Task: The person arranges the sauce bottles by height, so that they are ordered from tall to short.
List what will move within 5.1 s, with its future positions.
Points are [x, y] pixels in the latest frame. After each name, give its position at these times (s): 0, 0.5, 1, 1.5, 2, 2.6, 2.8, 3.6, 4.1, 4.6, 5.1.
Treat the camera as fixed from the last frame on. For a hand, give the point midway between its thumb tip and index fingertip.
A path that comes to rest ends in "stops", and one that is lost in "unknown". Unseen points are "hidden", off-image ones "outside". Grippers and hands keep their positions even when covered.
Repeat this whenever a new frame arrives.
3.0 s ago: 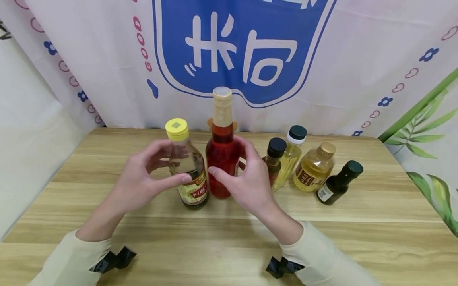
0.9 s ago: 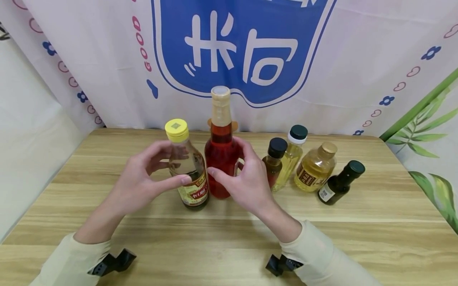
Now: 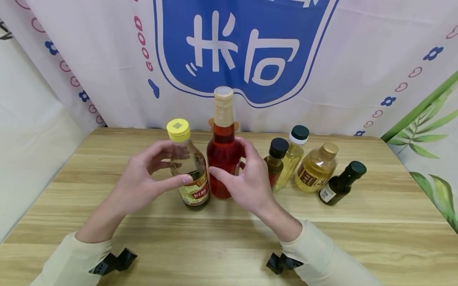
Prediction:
tall red glass bottle with gold foil neck: [224, 153] [222, 138] [214, 119] [207, 112] [199, 112] stops
right hand: [213, 153] [213, 138] [205, 120] [201, 111] [193, 110] [194, 109] [192, 109] [193, 109] [194, 107] [203, 94] [229, 86]

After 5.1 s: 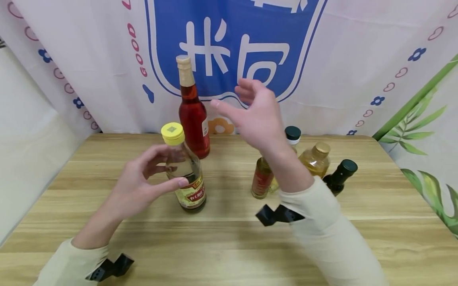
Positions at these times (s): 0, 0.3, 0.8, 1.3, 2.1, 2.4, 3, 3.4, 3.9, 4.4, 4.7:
slim pale oil bottle with green cap and white collar: [290, 148] [290, 148] [290, 148] [290, 148] [281, 156] stops
right hand: [221, 89] [256, 91] [289, 116] [285, 140] [278, 152] stops

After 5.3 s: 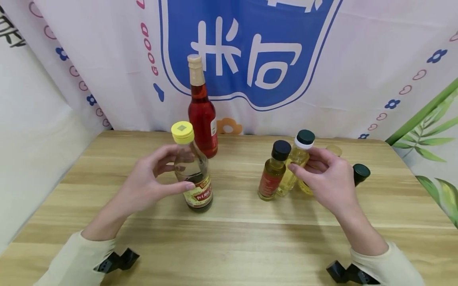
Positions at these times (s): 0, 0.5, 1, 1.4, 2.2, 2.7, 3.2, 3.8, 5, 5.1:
dark vinegar bottle with yellow cap: [191, 168] [191, 169] [192, 168] [193, 168] [196, 166] [205, 146] [219, 131] [227, 126] [232, 119] [233, 119]
left hand: [186, 167] [186, 169] [187, 171] [188, 171] [192, 167] [200, 146] [211, 131] [221, 123] [226, 118] [226, 117]

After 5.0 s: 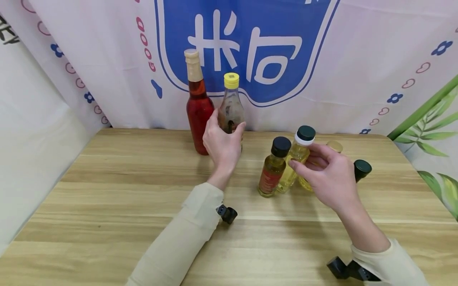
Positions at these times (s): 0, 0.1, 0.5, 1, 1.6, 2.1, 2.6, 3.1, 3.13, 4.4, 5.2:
left hand: [225, 115] [225, 114] [223, 116] [223, 116] [223, 115] [222, 116] [221, 115] [220, 112] [220, 112] [270, 159] [268, 163]

